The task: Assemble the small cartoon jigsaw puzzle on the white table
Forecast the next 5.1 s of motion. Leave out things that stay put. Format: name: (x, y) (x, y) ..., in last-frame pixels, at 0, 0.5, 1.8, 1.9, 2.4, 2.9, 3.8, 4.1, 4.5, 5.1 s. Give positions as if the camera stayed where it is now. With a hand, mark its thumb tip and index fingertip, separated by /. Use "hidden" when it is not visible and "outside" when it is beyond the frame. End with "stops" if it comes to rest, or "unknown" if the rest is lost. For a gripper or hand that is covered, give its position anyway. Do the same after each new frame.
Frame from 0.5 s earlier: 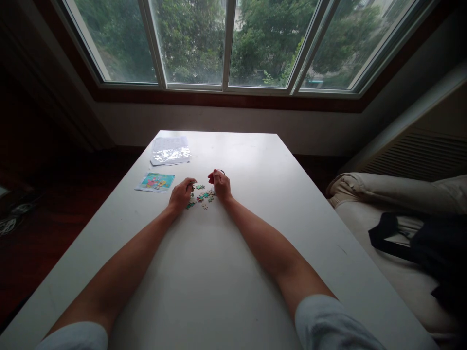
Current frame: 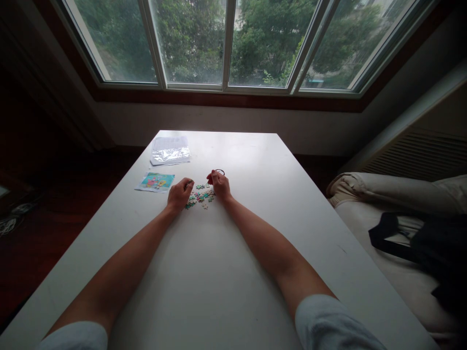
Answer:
pile of small colorful jigsaw pieces: (199, 196) (194, 197) (189, 201) (189, 201) (188, 201) (183, 199) (184, 198) (187, 199) (197, 200) (191, 196)
left hand: (192, 183)/(194, 184) (188, 182)/(192, 181) (177, 175)/(186, 177) (175, 174)/(185, 176) (170, 173)/(183, 174) (167, 171)/(179, 175) (169, 171)/(182, 176) (170, 171)/(183, 176) (187, 179)/(190, 181) (218, 210)/(218, 193)
right hand: (213, 170)/(207, 179) (199, 188)/(195, 186) (196, 190)/(192, 189) (196, 190)/(191, 189) (194, 193)/(189, 191) (180, 212)/(182, 193) (186, 197)/(189, 196) (190, 191)/(191, 192) (210, 175)/(208, 178) (218, 170)/(215, 175)

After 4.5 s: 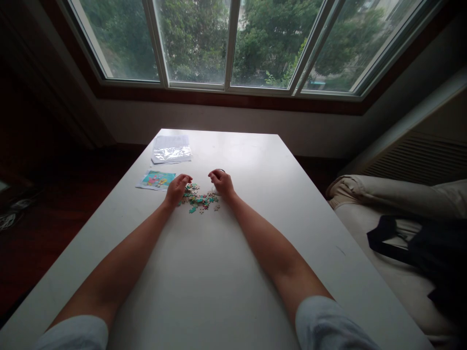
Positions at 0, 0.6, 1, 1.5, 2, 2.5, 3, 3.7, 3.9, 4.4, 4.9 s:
pile of small colorful jigsaw pieces: (198, 199) (192, 195) (190, 194) (198, 200) (196, 200) (200, 201) (199, 198) (197, 195) (200, 199) stops
left hand: (188, 178)/(191, 180) (219, 209)/(218, 193) (211, 197)/(212, 198) (194, 185)/(196, 186) (192, 185)/(196, 185) (211, 210)/(213, 193) (205, 196)/(207, 193) (205, 197)/(204, 187) (208, 208)/(210, 190) (206, 202)/(213, 192) (209, 203)/(212, 196)
right hand: (211, 175)/(209, 177) (219, 170)/(216, 175) (219, 170)/(216, 174) (217, 171)/(214, 175) (206, 174)/(201, 178) (227, 166)/(218, 171) stops

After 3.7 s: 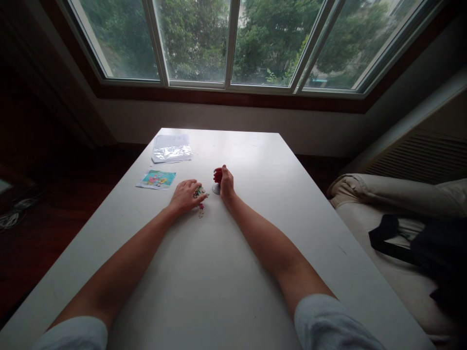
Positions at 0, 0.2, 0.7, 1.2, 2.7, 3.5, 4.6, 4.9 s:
left hand: (205, 196)/(204, 186) (208, 207)/(210, 190) (206, 201)/(213, 191) (209, 202)/(212, 196) (206, 194)/(208, 186) (207, 186)/(206, 184) (208, 192)/(209, 183) (205, 188)/(209, 184)

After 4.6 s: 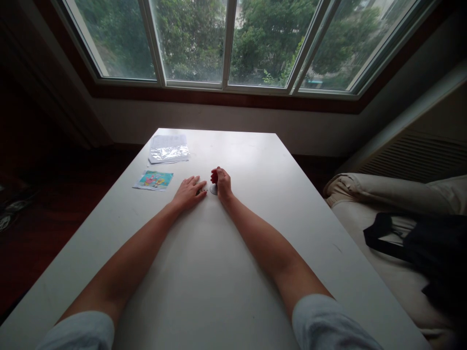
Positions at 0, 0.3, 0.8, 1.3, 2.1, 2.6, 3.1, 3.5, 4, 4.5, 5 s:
left hand: (206, 193)/(207, 183) (203, 189)/(207, 185) (203, 188)/(204, 182) (203, 190)/(204, 184) (195, 184)/(196, 182) (203, 190)/(202, 180) (202, 188)/(201, 186) (199, 186)/(198, 186) (195, 186)/(199, 184) (196, 184)/(196, 184) (198, 185)/(195, 180)

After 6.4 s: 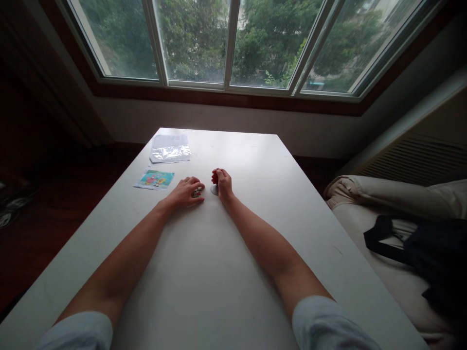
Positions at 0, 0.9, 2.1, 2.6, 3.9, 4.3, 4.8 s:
left hand: (204, 199)/(206, 189) (201, 191)/(202, 188) stops

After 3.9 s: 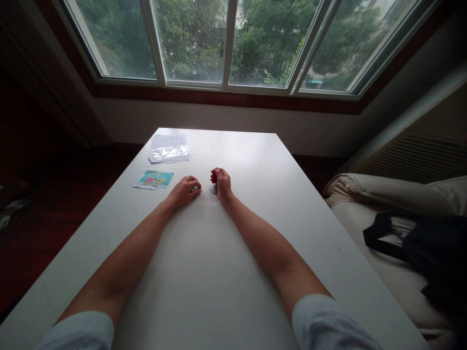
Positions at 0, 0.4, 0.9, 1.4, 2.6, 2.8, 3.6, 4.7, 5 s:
left hand: (200, 191)/(201, 190) (198, 188)/(199, 188) (199, 188)/(200, 186) (200, 188)/(202, 185) (200, 184)/(200, 183) (201, 184)/(202, 183) (203, 188)/(203, 186) (212, 219)/(215, 206) (210, 219)/(213, 207)

